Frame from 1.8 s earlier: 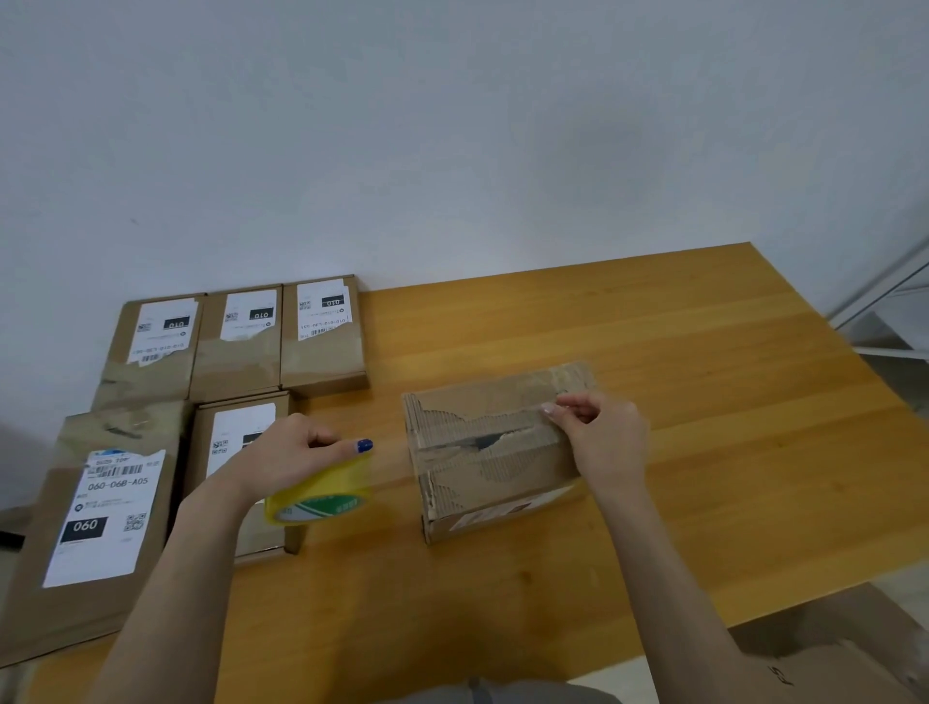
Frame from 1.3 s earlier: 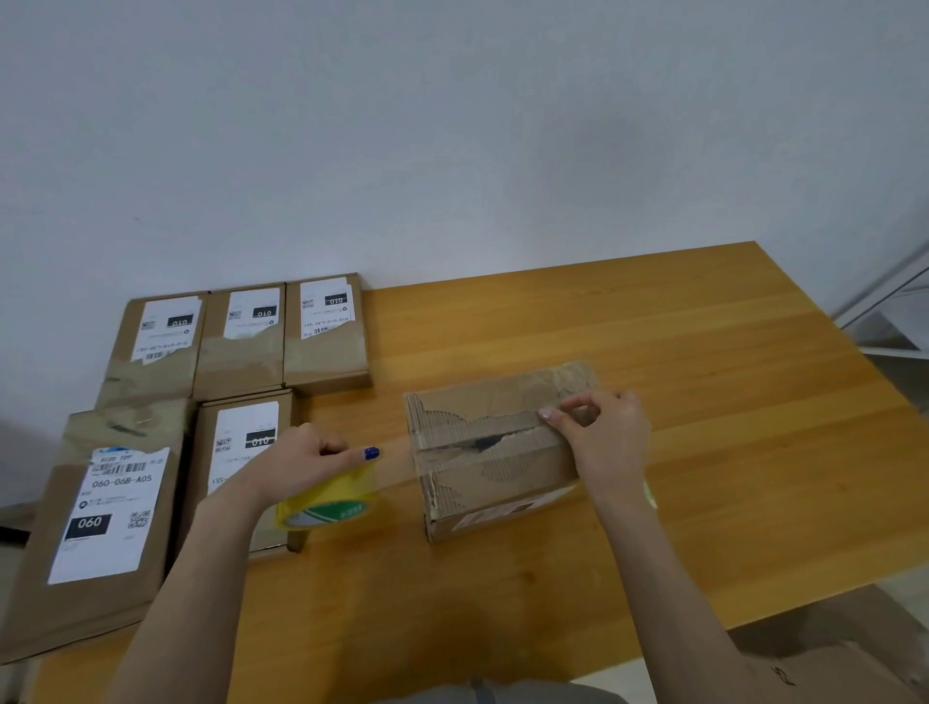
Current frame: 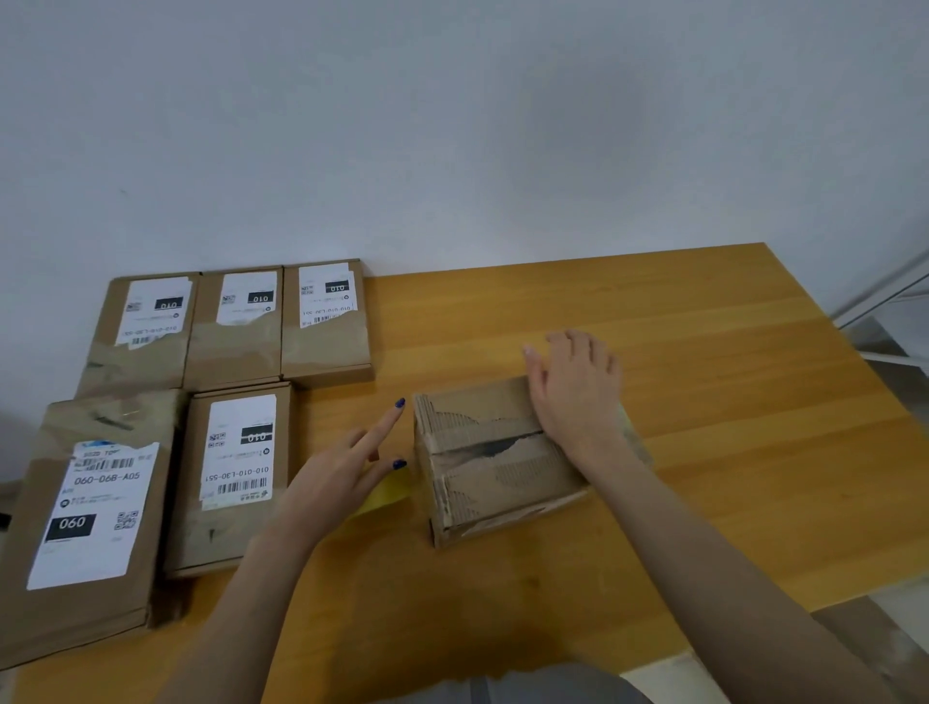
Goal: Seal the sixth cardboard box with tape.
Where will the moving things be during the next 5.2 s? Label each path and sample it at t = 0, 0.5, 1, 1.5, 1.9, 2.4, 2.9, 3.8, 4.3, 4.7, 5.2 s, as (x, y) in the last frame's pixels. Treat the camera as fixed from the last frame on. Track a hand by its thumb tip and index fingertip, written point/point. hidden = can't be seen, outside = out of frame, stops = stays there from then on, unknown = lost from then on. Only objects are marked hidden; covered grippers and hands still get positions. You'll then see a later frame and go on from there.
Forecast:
tall brown cardboard box: (515, 456) (536, 450) (519, 454) (520, 458) (524, 455) (531, 458) (528, 460) (533, 454) (532, 416) (574, 409) (597, 409)
yellow packing tape roll: (380, 491) (404, 488) (389, 491) (392, 496) (393, 494) (394, 498) (389, 495) (381, 502) (392, 419) (500, 369) (615, 353)
left hand: (393, 453)/(388, 393) (422, 459)/(423, 395) (409, 451)/(409, 390) (413, 453)/(413, 387) (413, 456)/(413, 398) (414, 457)/(419, 389) (415, 452)/(412, 395) (424, 450)/(424, 380) (433, 363)/(438, 337) (543, 288)/(542, 286) (648, 257)/(610, 283)
right hand: (530, 348)/(553, 351) (407, 434)/(437, 378) (496, 419)/(515, 358) (471, 436)/(494, 351) (555, 427)/(572, 359) (442, 370)/(475, 316) (510, 356)/(535, 320) (416, 464)/(453, 366) (492, 384)/(521, 314) (610, 355)/(609, 267) (657, 283)/(623, 300)

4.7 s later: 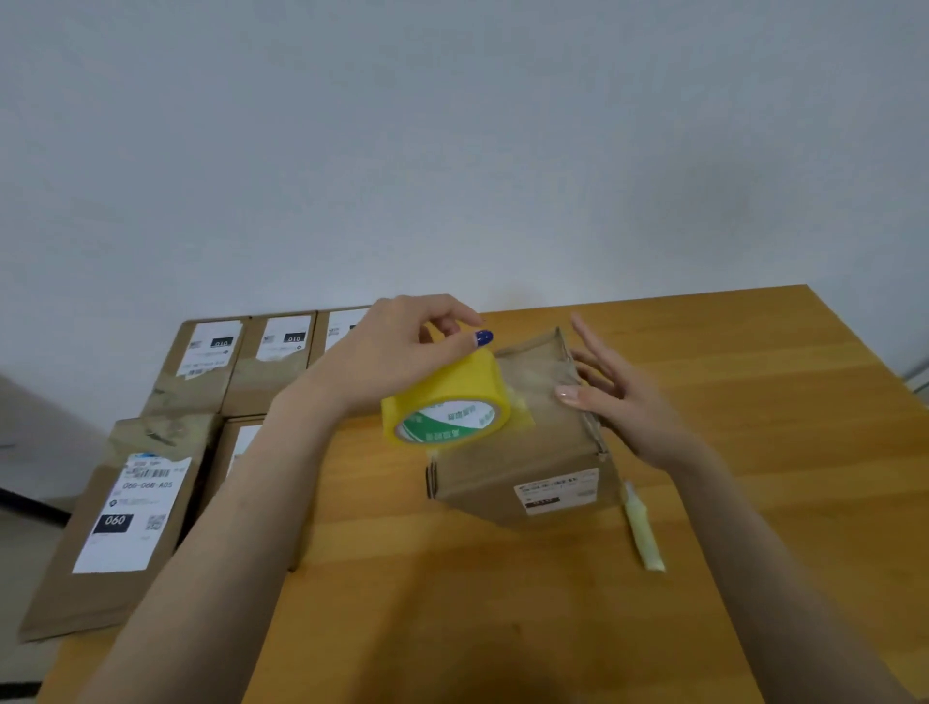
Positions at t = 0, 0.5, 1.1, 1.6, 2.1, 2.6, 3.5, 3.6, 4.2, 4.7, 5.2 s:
tall brown cardboard box: (525, 443) (576, 449) (587, 454) (572, 442) (568, 440) (567, 437) (560, 452) (539, 451) (506, 480) (513, 492) (510, 481)
yellow packing tape roll: (446, 401) (554, 389) (583, 394) (453, 424) (446, 437) (445, 444) (437, 464) (412, 458) (519, 421) (585, 432) (439, 456)
left hand: (483, 329)/(488, 327) (588, 301)/(541, 324) (624, 322)/(576, 380) (504, 358)/(452, 382) (489, 378)/(444, 398) (485, 384)/(453, 410) (474, 394)/(431, 420) (455, 376)/(407, 399) (587, 369)/(562, 376) (612, 395)/(583, 423) (503, 400)/(444, 422)
right hand: (553, 391)/(565, 310) (627, 326)/(608, 343) (625, 332)/(606, 361) (617, 333)/(604, 346) (616, 336)/(619, 356) (520, 343)/(551, 310) (606, 334)/(597, 376) (588, 341)/(581, 383) (557, 363)/(548, 363) (595, 416)/(597, 433) (569, 392)/(569, 388)

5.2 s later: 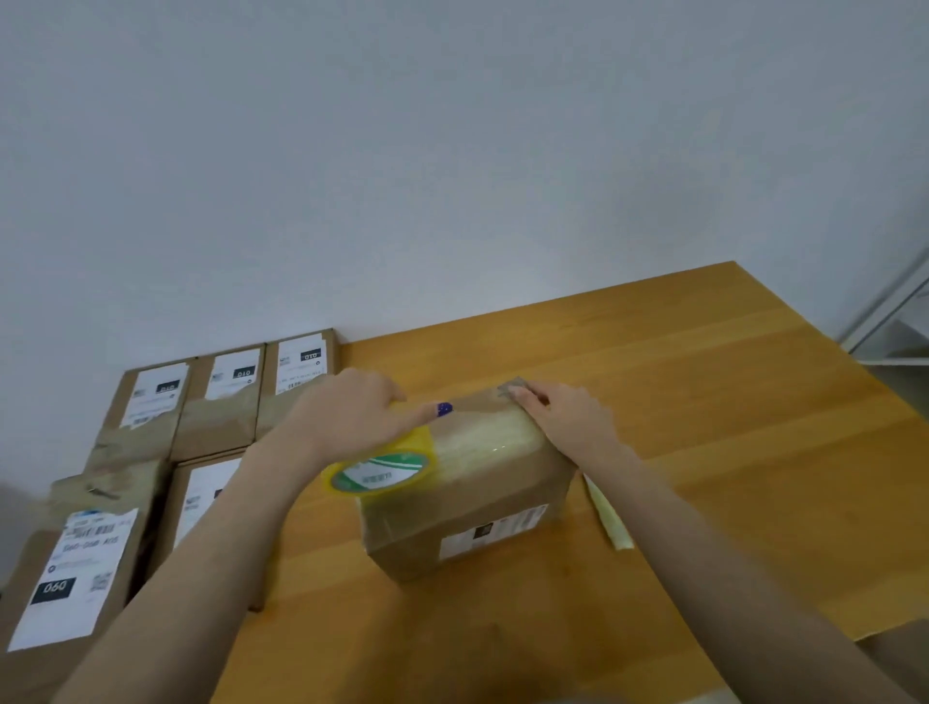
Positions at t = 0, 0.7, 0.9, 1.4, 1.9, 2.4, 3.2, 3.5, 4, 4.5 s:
tall brown cardboard box: (467, 479) (465, 478) (463, 476) (448, 481) (476, 463) (484, 464) (481, 456) (480, 452) (489, 452) (422, 461)
yellow packing tape roll: (380, 459) (373, 455) (337, 470) (294, 526) (343, 511) (349, 512) (350, 526) (350, 529) (345, 530) (361, 399)
left hand: (439, 394)/(382, 425) (383, 398)/(344, 454) (375, 401)/(325, 453) (322, 447)/(287, 505) (351, 438)/(322, 491) (356, 439)/(330, 490) (355, 453)/(336, 504) (348, 461)/(337, 510) (355, 454)/(342, 500) (420, 304)/(407, 328)
right hand: (512, 382)/(514, 379) (502, 356)/(522, 387) (509, 356)/(527, 391) (498, 360)/(515, 406) (523, 344)/(541, 392) (468, 365)/(497, 360) (388, 412)/(415, 412) (353, 431)/(394, 418) (362, 434)/(404, 431) (405, 333)/(420, 373)

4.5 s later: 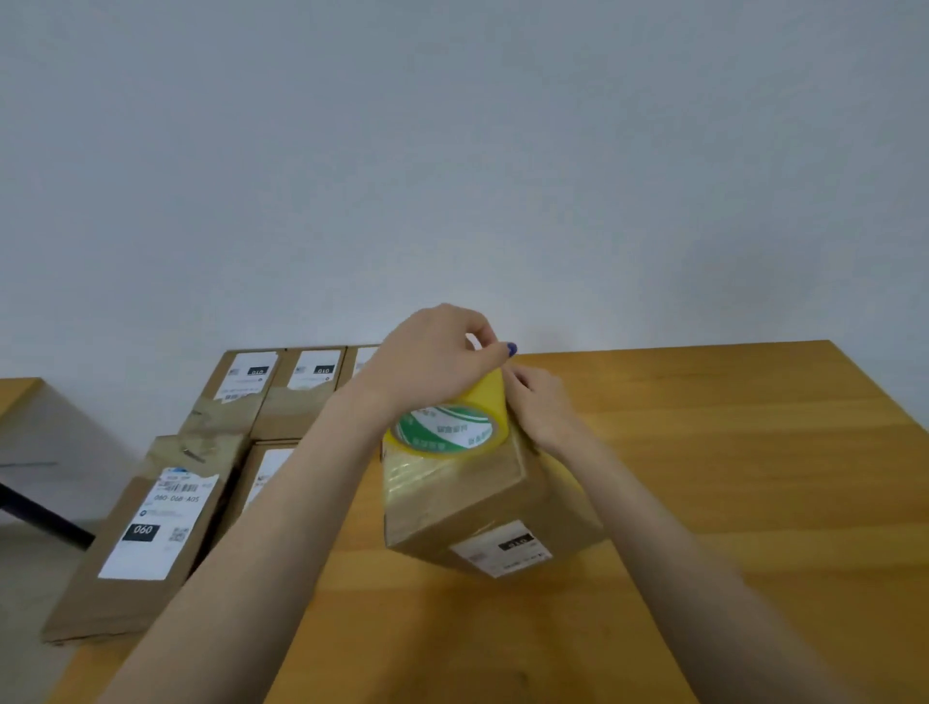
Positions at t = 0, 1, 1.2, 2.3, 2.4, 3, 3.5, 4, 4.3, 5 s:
tall brown cardboard box: (486, 486) (547, 488) (547, 493) (541, 486) (542, 486) (540, 476) stops
yellow packing tape roll: (447, 415) (593, 400) (594, 400) (511, 401) (512, 400) (433, 418) (371, 428) (394, 466) (419, 476) (431, 481)
left hand: (516, 338)/(499, 358) (587, 328)/(559, 355) (588, 328)/(561, 353) (493, 340)/(506, 371) (491, 338)/(510, 366) (477, 349)/(410, 373) (430, 371)/(365, 391) (433, 410)/(387, 443) (451, 416)/(420, 456) (448, 419)/(423, 465)
right hand: (490, 361)/(497, 401) (640, 421)/(590, 382) (583, 472)/(560, 411) (576, 468)/(567, 395) (580, 466)/(568, 395) (576, 468)/(565, 396) (577, 463)/(568, 395) (579, 470)/(565, 399) (536, 381)/(554, 373) (511, 377)/(556, 352)

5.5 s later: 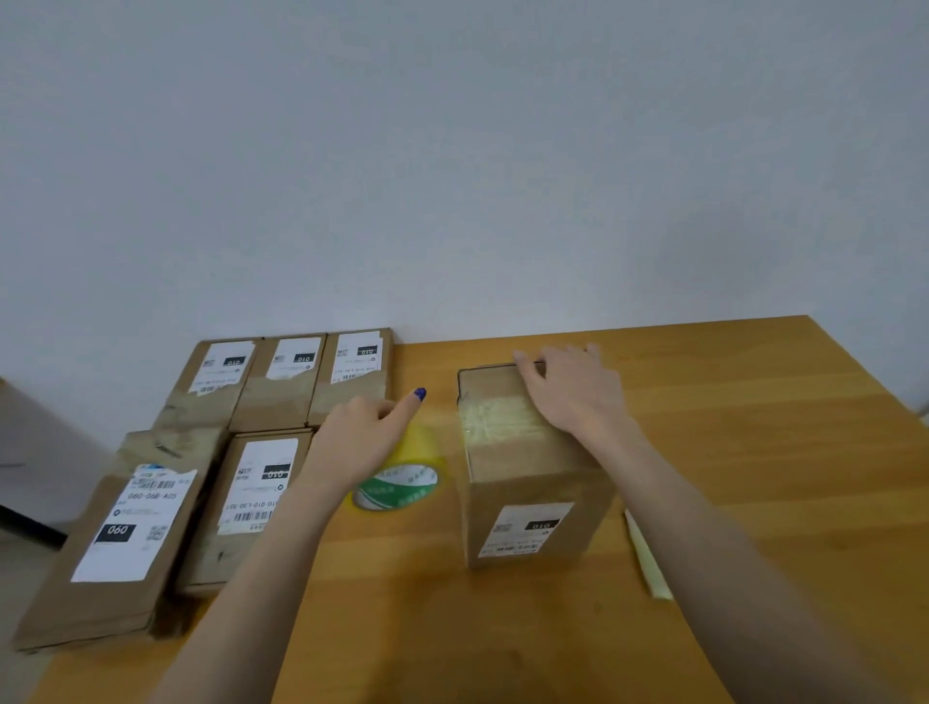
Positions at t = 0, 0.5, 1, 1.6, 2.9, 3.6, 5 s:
tall brown cardboard box: (534, 464) (457, 495) (462, 496) (449, 500) (458, 501) (471, 489) (495, 480)
yellow packing tape roll: (396, 469) (448, 443) (502, 443) (421, 452) (319, 474) (290, 502) (366, 525)
left hand: (424, 391)/(383, 433) (513, 393)/(462, 410) (552, 383)/(517, 399) (463, 397)/(412, 423) (360, 393)/(314, 448) (326, 428)/(289, 474) (377, 457)/(379, 421)
right hand: (517, 347)/(539, 370) (540, 413)/(544, 454) (524, 496)/(519, 414) (507, 514)/(500, 425) (523, 504)/(504, 424) (538, 490)/(511, 413) (381, 419)/(402, 425)

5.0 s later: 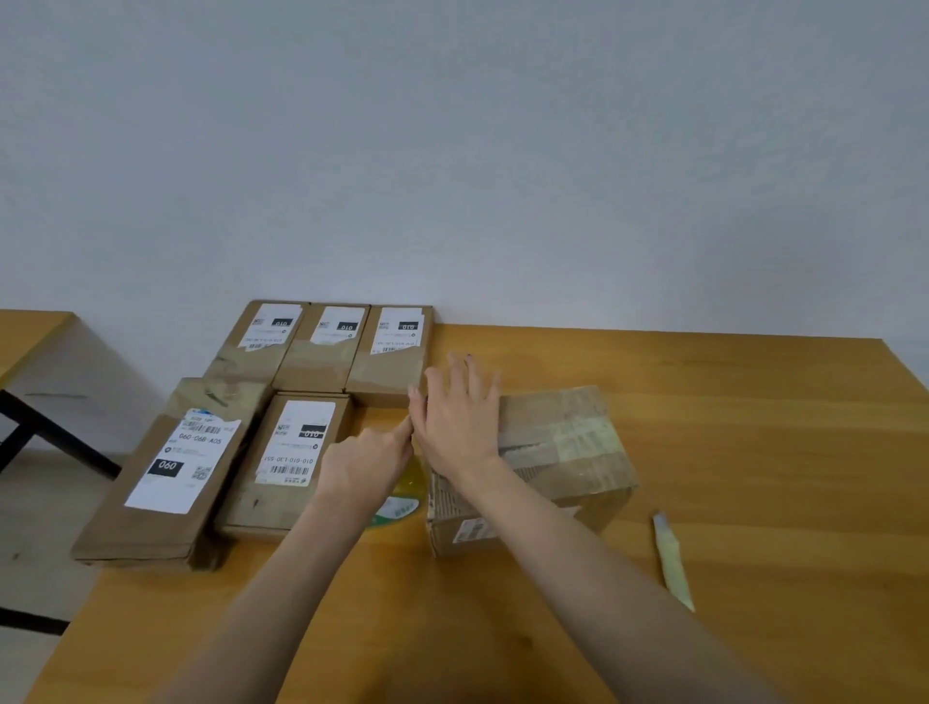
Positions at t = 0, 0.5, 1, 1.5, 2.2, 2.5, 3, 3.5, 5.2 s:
tall brown cardboard box: (525, 467) (522, 470) (525, 469) (532, 461) (530, 463) (529, 464) (529, 459) (532, 460) (514, 495)
yellow packing tape roll: (395, 494) (396, 489) (396, 486) (400, 485) (406, 484) (405, 484) (405, 487) (405, 487) (540, 411)
left hand: (411, 430)/(417, 395) (407, 427)/(424, 374) (403, 424)/(423, 369) (416, 429)/(414, 402) (421, 421)/(427, 375) (416, 421)/(428, 368) (417, 426)/(425, 375) (418, 424)/(425, 377) (541, 341)/(519, 393)
right hand: (420, 393)/(438, 402) (559, 370)/(577, 364) (582, 371)/(588, 376) (406, 394)/(419, 366) (579, 368)/(596, 405) (534, 379)/(560, 344) (475, 438)/(492, 371) (469, 516)/(432, 383) (561, 402)/(568, 399)

